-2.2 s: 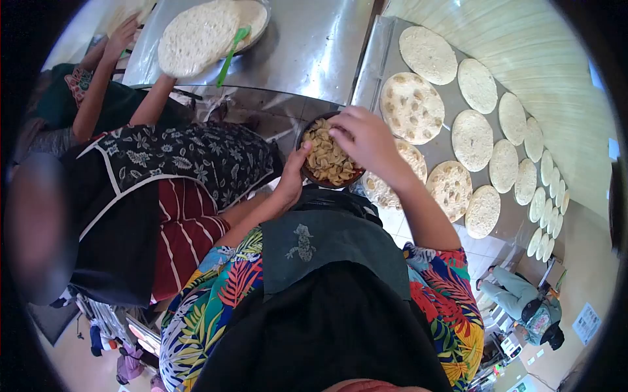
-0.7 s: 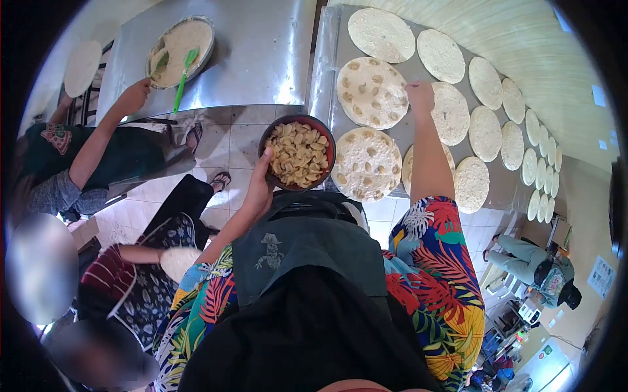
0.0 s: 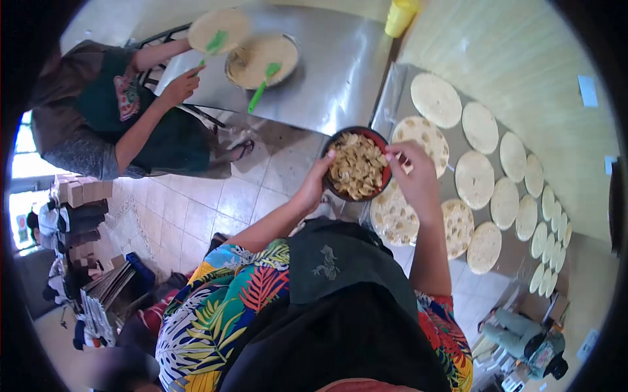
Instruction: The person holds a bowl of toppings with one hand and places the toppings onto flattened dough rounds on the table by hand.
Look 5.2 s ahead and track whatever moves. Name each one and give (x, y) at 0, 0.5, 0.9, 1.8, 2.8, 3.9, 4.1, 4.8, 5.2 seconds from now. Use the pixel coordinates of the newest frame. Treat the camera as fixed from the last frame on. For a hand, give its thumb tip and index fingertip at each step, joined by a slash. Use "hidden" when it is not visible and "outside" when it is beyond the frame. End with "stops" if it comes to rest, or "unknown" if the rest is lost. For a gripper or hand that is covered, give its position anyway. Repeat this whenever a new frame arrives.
red and black bowl of sliced mushrooms: (357, 165) (339, 173) (313, 165) (364, 206) (369, 177) (390, 123) (375, 119) (355, 101) (367, 92)
pinch of mushroom slices: hidden hidden hidden hidden (414, 204) (425, 119) (423, 102) (418, 89) hidden
left hand: (332, 150)/(348, 154) (315, 165)/(331, 163) (287, 163)/(304, 159) (350, 191)/(372, 189) (342, 160)/(363, 157) (374, 104)/(381, 119) (358, 102)/(364, 115) (336, 89)/(345, 99) (349, 85)/(357, 98)
right hand: (392, 158)/(393, 151) (316, 116)/(311, 84) (315, 102)/(311, 80) (389, 245)/(393, 218) (409, 214)/(412, 198) (427, 124)/(425, 113) (425, 101)/(423, 95) (410, 88)/(413, 86) (359, 98)/(361, 90)

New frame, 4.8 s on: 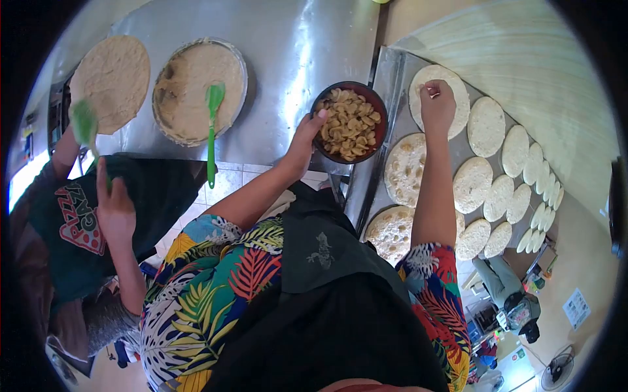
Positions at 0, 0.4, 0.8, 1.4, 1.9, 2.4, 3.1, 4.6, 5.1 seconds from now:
red and black bowl of sliced mushrooms: (349, 122) (368, 110) (374, 131) (355, 135) (357, 136) (355, 137) (383, 156) (332, 248) (336, 229)
pinch of mushroom slices: hidden hidden hidden hidden hidden hidden hidden (380, 249) (453, 93)
left hand: (323, 112)/(334, 112) (343, 108)/(350, 110) (352, 116)/(360, 117) (332, 122)/(338, 121) (334, 123)/(341, 122) (329, 125)/(339, 123) (357, 163)/(370, 155) (299, 250)/(318, 230) (305, 233)/(319, 216)
right hand: (421, 89)/(426, 85) (359, 139)/(363, 127) (410, 135)/(411, 124) (470, 111)/(472, 110) (433, 96)/(435, 95) (423, 90)/(426, 92) (366, 202)/(372, 189) (388, 246)/(378, 240) (451, 85)/(448, 82)

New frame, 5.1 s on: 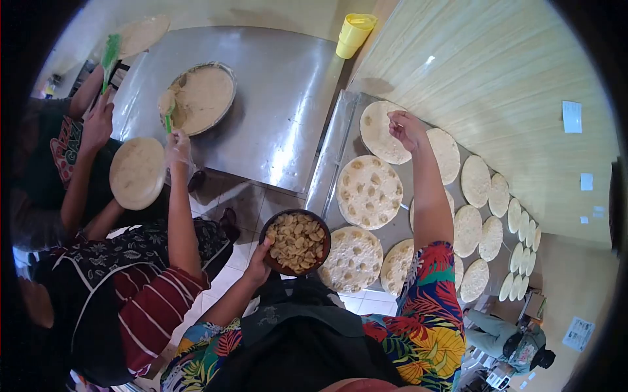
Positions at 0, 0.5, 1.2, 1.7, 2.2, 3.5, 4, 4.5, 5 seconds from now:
red and black bowl of sliced mushrooms: (295, 242) hidden hidden (299, 240) (299, 245) (305, 246) (304, 245) (310, 214) (323, 213)
pinch of mushroom slices: (394, 122) (384, 109) (390, 108) (382, 102) (399, 107) (411, 110) (409, 114) hidden hidden
right hand: (391, 115)/(390, 114) (381, 103)/(380, 101) (388, 101)/(387, 98) (381, 103)/(383, 101) (398, 99)/(396, 98) (413, 110)/(412, 108) (413, 113)/(411, 110) (336, 195)/(331, 187) (328, 215)/(328, 204)

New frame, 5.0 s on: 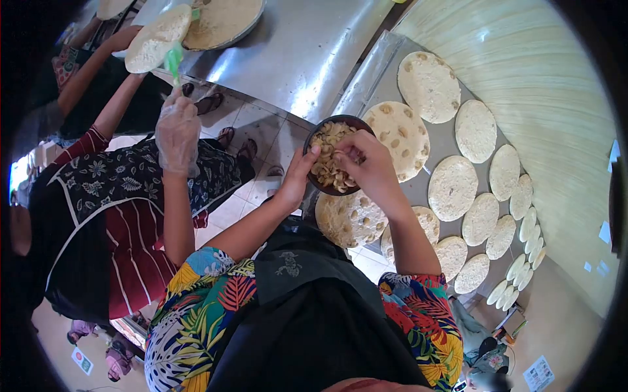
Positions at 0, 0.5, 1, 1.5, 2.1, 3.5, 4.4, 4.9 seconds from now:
red and black bowl of sliced mushrooms: (336, 154) (339, 163) (336, 163) (339, 154) (343, 164) (363, 165) (354, 156) (363, 166)
left hand: (314, 146)/(323, 142) (311, 155)/(323, 150) (306, 155)/(320, 151) (310, 146)/(325, 141) (314, 157)/(325, 150) (339, 154)/(348, 151) (328, 145)/(341, 141) (341, 154)/(354, 150)
right hand: (341, 159)/(343, 146) (409, 129)/(407, 121) (443, 82)/(443, 80) (356, 159)/(356, 148) (432, 92)/(432, 90) (435, 120)/(434, 115) (392, 151)/(390, 144) (377, 184)/(372, 172)

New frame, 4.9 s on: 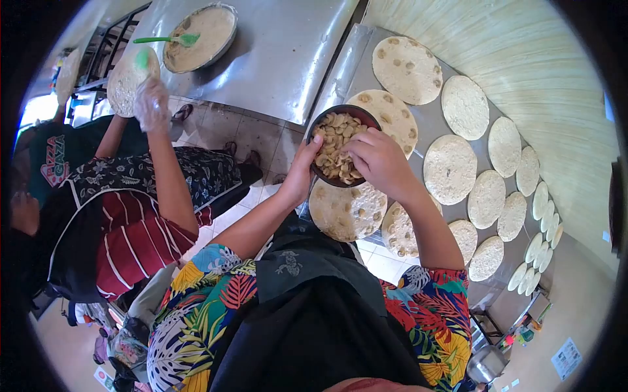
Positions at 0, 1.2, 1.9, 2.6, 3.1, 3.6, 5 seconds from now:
red and black bowl of sliced mushrooms: (341, 145) (333, 152) (328, 152) (329, 149) (327, 151) (332, 151) (301, 181)
pinch of mushroom slices: (344, 154) (428, 105) (432, 89) (421, 102) (419, 95) hidden hidden
left hand: (315, 135)/(332, 133) (303, 144)/(322, 142) (298, 144)/(314, 142) (297, 140)/(314, 141) (295, 145)/(313, 145) (300, 143)/(320, 137) (265, 171)/(289, 164)
right hand: (356, 160)/(348, 148) (431, 104)/(431, 97) (432, 90)/(432, 83) (420, 92)/(420, 91) (414, 92)/(417, 92) (422, 98)/(423, 98) (281, 195)/(281, 181)

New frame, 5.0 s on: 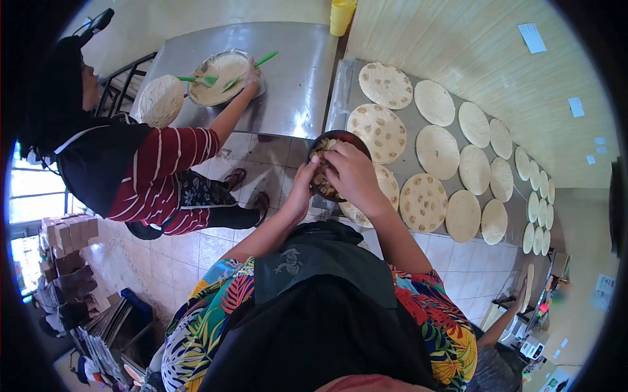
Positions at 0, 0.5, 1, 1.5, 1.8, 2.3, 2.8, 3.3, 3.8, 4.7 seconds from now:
red and black bowl of sliced mushrooms: (337, 165) (341, 161) (339, 143) (327, 153) (326, 150) (326, 146) (334, 141) (335, 139) (332, 141) (328, 141)
left hand: (312, 158)/(324, 157) (319, 152)/(331, 155) (316, 134)/(331, 140) (305, 147)/(316, 152) (302, 146)/(313, 149) (303, 141)/(316, 142) (314, 138)/(324, 144) (314, 136)/(328, 141) (308, 137)/(321, 139) (303, 138)/(314, 141)
right hand: (329, 168)/(328, 158) (335, 164)/(334, 155) (368, 111)/(365, 109) (379, 94)/(380, 93) (380, 91)/(383, 90) (326, 145)/(326, 140) (329, 147)/(330, 141) (332, 149)/(329, 142) (370, 93)/(369, 90) (337, 111)/(335, 108)

